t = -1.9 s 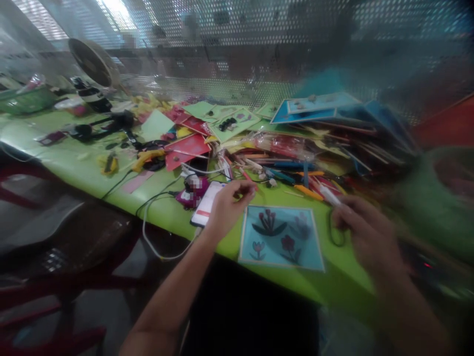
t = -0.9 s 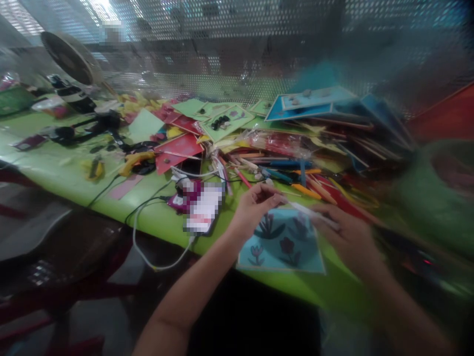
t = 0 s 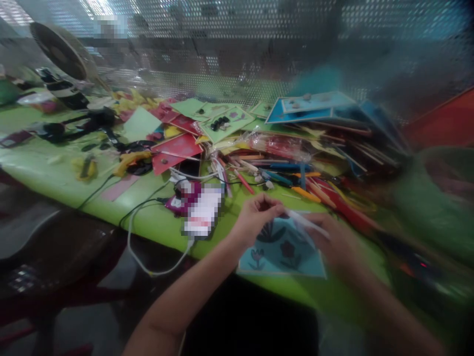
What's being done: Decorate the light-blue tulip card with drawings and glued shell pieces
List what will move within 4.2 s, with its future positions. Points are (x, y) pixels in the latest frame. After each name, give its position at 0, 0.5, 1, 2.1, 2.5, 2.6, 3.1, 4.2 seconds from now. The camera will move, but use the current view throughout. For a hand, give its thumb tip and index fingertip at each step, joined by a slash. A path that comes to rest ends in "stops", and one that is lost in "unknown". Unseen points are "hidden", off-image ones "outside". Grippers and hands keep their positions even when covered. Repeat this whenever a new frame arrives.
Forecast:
white pen-like tube: (305, 222) (279, 185) (270, 182) hidden hidden hidden hidden hidden
left hand: (287, 207)/(276, 207) (292, 218)/(291, 217) (295, 226)/(296, 229) (276, 198)/(277, 194) (275, 198)/(272, 196) stops
right hand: (305, 226)/(298, 223) (290, 190)/(284, 189) (270, 181)/(268, 180) (276, 195)/(279, 195) (275, 197)/(278, 197) (275, 199)/(281, 204) (281, 200)/(285, 211) (282, 198)/(290, 209)

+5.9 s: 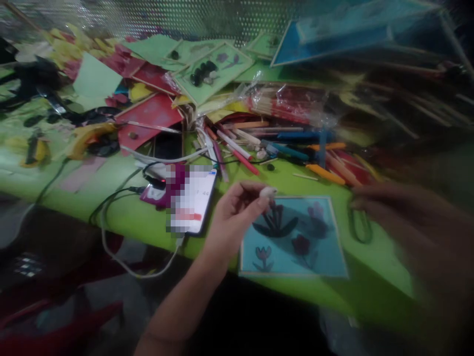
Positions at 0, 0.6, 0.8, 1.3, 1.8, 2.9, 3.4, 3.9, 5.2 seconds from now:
white shell piece: (267, 195) (293, 220) (292, 223) (271, 235) (275, 237) (279, 225) (307, 191) (300, 193) (300, 192)
dark blue hot glue gun: (464, 263) (464, 263) (464, 263) (464, 263) (464, 263) (464, 263) (464, 260) outside (392, 230)
left hand: (267, 197)/(264, 191) (287, 227)/(294, 223) (263, 223)/(265, 221) (244, 232)/(243, 235) (249, 235)/(251, 234) (281, 229)/(284, 224) (317, 193)/(307, 185) (307, 195)/(298, 186) (309, 195)/(305, 184)

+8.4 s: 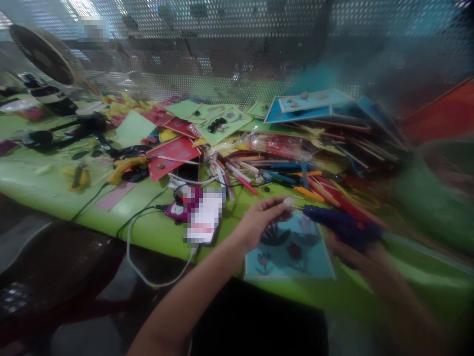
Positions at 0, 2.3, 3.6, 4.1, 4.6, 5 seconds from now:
white shell piece: (288, 203) hidden hidden (272, 241) stops
dark blue hot glue gun: (346, 225) hidden hidden hidden (414, 218) (444, 254)
small pale shell piece: hidden hidden hidden hidden (260, 173) (279, 181)
left hand: (292, 204)/(291, 199) (267, 245)/(277, 235) (266, 223)/(269, 212) (259, 180)/(258, 179) (260, 178)/(263, 173) (279, 186)/(276, 177)

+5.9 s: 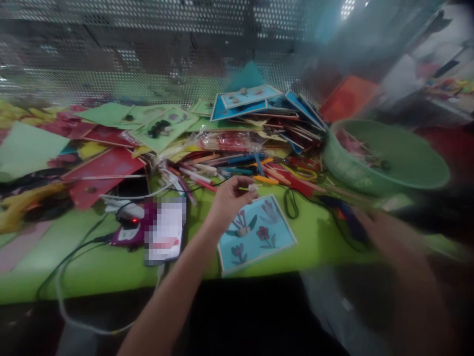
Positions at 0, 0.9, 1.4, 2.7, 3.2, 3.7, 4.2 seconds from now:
dark blue hot glue gun: (345, 213) (333, 216) stops
small pale shell piece: (252, 188) (261, 189) (261, 190) (260, 187) stops
left hand: (260, 193)/(253, 183) (261, 198)/(267, 189) (262, 197)/(266, 189) (261, 194)/(262, 186) stops
right hand: (352, 208)/(361, 222) (261, 194)/(271, 199) (263, 193)/(269, 199) (259, 191)/(266, 197) (258, 190)/(265, 196) stops

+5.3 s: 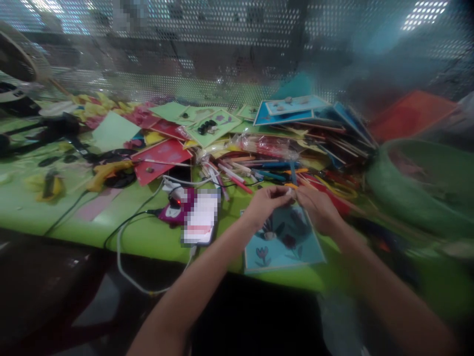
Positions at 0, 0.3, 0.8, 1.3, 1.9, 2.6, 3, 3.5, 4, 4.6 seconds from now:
small pale shell piece: (291, 192) (287, 187) (286, 190) (288, 192) (288, 193) (278, 186) (281, 188) stops
left hand: (297, 197)/(293, 192) (293, 191)/(287, 187) (295, 193)/(289, 190) (296, 194)/(290, 194) (295, 195)/(289, 193) (284, 186)/(278, 184) (289, 189)/(283, 188) (289, 187)/(285, 190) (290, 188)/(284, 191) (288, 191)/(282, 189)
right hand: (294, 192)/(291, 202) (288, 196)/(290, 190) (292, 196)/(286, 189) (292, 197)/(286, 190) (291, 198)/(284, 191) (283, 190)/(276, 185) (287, 192)/(279, 187) stops

